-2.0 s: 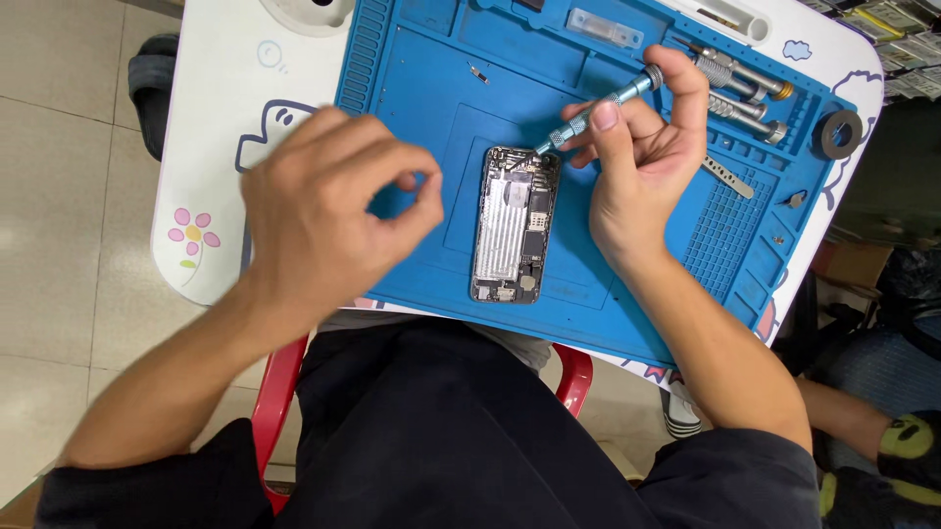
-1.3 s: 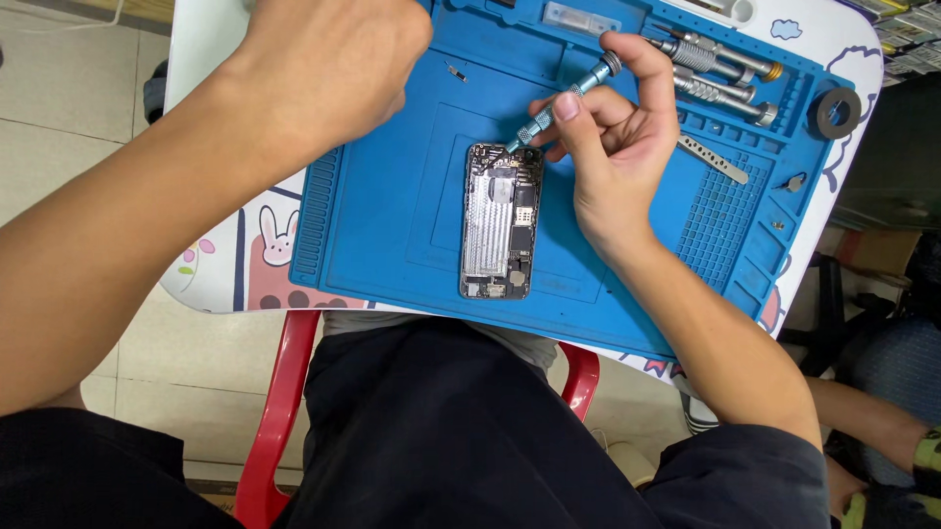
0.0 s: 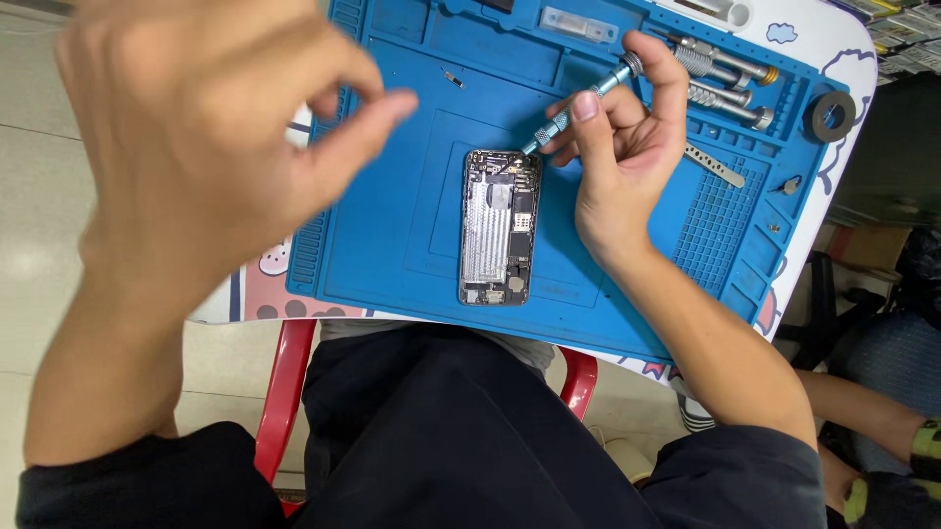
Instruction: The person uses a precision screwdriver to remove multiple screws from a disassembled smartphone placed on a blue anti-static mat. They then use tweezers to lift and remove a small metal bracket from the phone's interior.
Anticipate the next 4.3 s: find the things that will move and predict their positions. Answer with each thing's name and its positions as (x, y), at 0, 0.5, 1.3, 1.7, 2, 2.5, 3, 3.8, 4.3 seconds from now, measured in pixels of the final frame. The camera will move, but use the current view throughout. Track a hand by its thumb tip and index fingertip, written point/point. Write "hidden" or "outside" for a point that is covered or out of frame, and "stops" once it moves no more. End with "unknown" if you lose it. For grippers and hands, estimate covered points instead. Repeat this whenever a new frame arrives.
light blue precision screwdriver: (582, 106) (596, 98) (679, 220) (675, 233) (675, 233) (675, 233) (562, 309) (702, 128) (697, 125)
curved metal tweezers: (706, 160) (706, 160) (706, 160) (706, 160) (695, 152) (692, 177) (630, 293) (779, 112) (764, 133)
left hand: (423, 89)/(354, 109) (484, 311)/(478, 229) (488, 317)/(494, 209) (489, 317)/(470, 227) (488, 317)/(467, 231) (488, 315)/(466, 239) stops
right hand: (585, 97)/(629, 45) (595, 90)/(667, 36) (674, 210)/(697, 172) (696, 192)/(702, 190) (689, 145)/(702, 132) (694, 186)/(703, 187) (570, 307)/(594, 301) (702, 122)/(724, 118) (748, 154)/(761, 148)

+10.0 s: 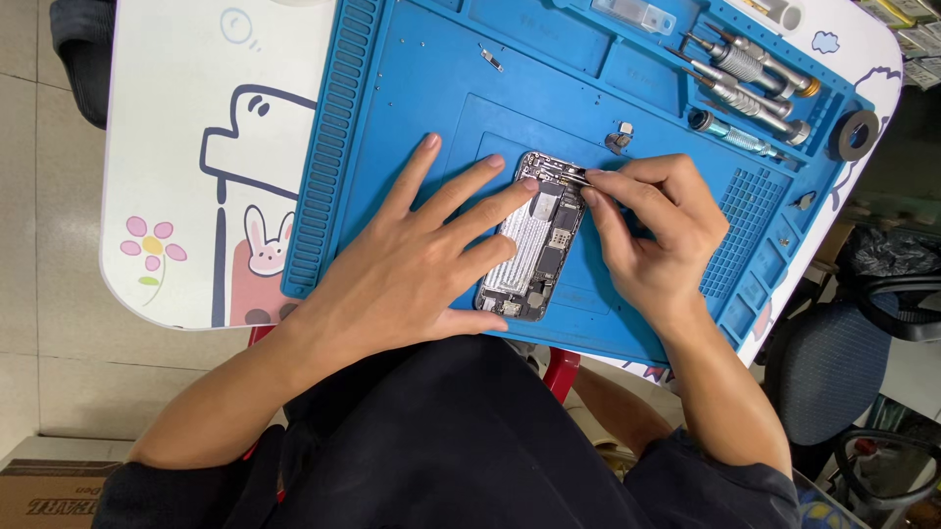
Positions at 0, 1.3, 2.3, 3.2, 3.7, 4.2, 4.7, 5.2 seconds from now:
curved metal tweezers: (588, 181) (619, 188) (596, 192) (580, 199) (596, 208) (635, 194) stops
left hand: (507, 328)/(496, 245) (512, 331)/(526, 227) (513, 330)/(526, 228) (512, 330)/(526, 227) (513, 330)/(527, 226) (513, 330)/(526, 229) (512, 328)/(523, 226) (515, 330)/(515, 228)
right hand: (589, 184)/(592, 173) (607, 189)/(613, 176) (593, 193)/(602, 187) (580, 198)/(580, 198) (581, 199)/(579, 200) (621, 186)/(622, 179) stops

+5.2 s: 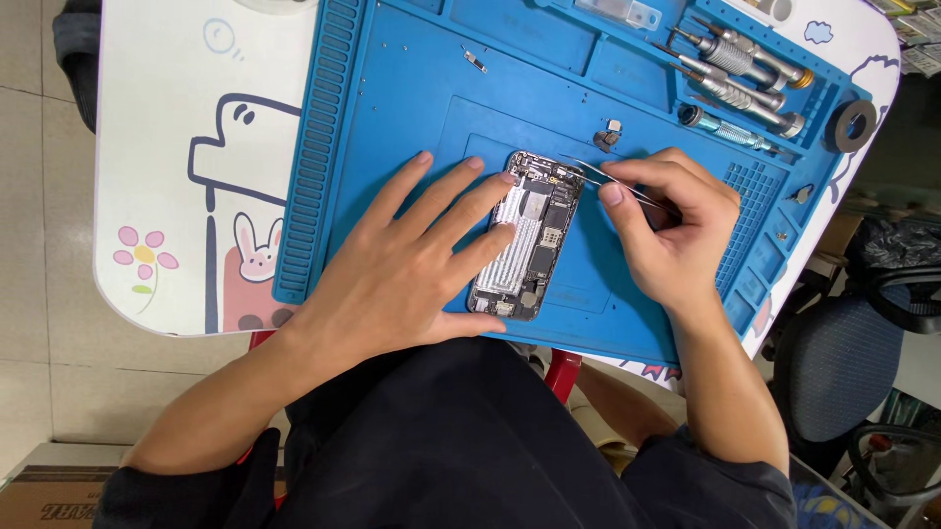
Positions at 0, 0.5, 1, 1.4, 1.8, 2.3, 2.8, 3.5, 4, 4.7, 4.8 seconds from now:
curved metal tweezers: (620, 185) (621, 186) (625, 172) (631, 171) (627, 175) (624, 179) (646, 175) (605, 273) (621, 276) stops
left hand: (507, 331)/(503, 228) (506, 330)/(501, 228) (504, 333)/(501, 230) (504, 328)/(506, 227) (502, 328)/(504, 226) (503, 329)/(507, 224) (504, 328)/(509, 236) (501, 314)/(501, 273) (515, 310)/(527, 267) (516, 313)/(542, 267) (517, 314)/(542, 266)
right hand: (606, 182)/(607, 172) (604, 182)/(604, 172) (630, 173)/(615, 165) (637, 173)/(623, 172) (633, 178)/(619, 174) (629, 180)/(617, 173) (655, 182)/(640, 170) (600, 270)/(600, 264) (608, 270)/(609, 268) stops

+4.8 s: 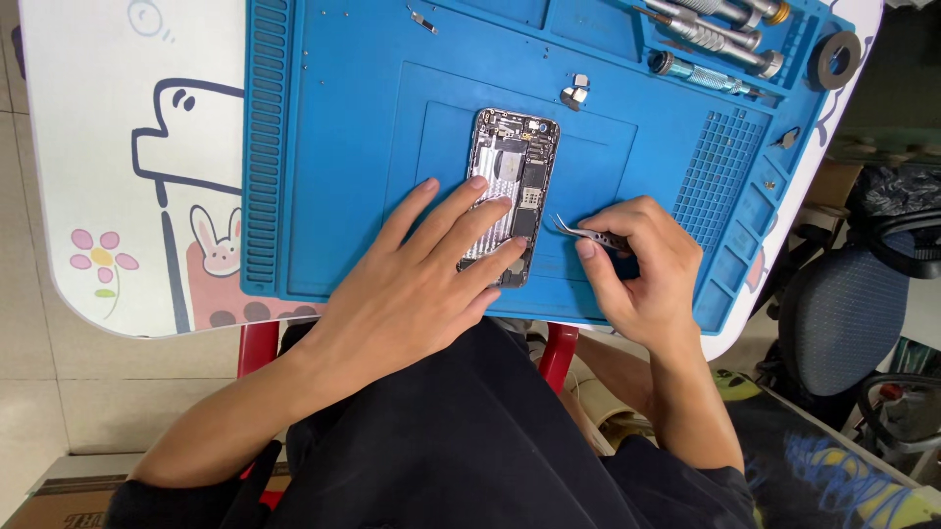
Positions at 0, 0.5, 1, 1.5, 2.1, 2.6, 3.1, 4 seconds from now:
curved metal tweezers: (601, 238) (632, 210) (648, 190) (643, 187) (550, 134) (551, 107) (548, 121) (613, 162)
disassembled smartphone: (509, 198) (508, 199) (505, 199) (502, 199) (499, 199) (493, 197) (486, 195) (475, 205)
left hand: (497, 289)/(518, 237) (494, 292)/(507, 232) (490, 297)/(495, 205) (490, 298)/(497, 183) (485, 294)/(497, 189) (468, 287)/(482, 215) (445, 274)/(450, 269) (437, 258)/(433, 229)
right hand: (585, 235)/(589, 231) (614, 202)/(619, 203) (618, 171)/(634, 160) (616, 179)/(629, 171) (554, 116)/(551, 126) (525, 97)/(530, 109) (533, 108)/(539, 119) (589, 154)/(595, 155)

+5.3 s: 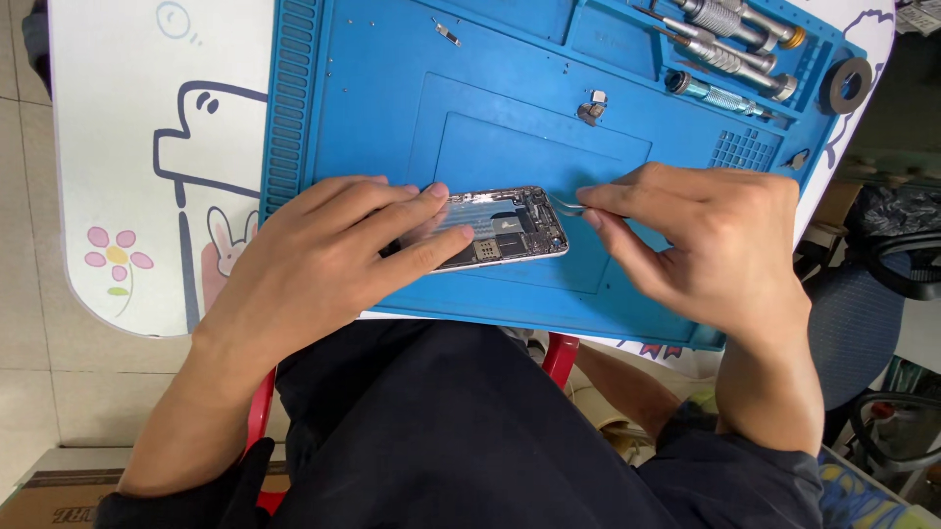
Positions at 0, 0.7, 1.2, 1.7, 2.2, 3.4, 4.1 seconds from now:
curved metal tweezers: (600, 210) (594, 208) (591, 207) (581, 206) (568, 204) (607, 195) (547, 159)
small metal bracket: hidden hidden hidden hidden (539, 197) (571, 184) (509, 151)
left hand: (405, 237)/(455, 226) (414, 233)/(452, 227) (415, 232)/(453, 229) (415, 231)/(453, 228) (414, 228)/(454, 228) (434, 279)/(440, 243) (475, 259)/(465, 218)
right hand: (595, 203)/(580, 198) (579, 203)/(577, 194) (574, 203)/(575, 194) (568, 205)/(572, 200) (569, 207)/(575, 201) (604, 193)/(612, 188) (545, 141)/(546, 150)

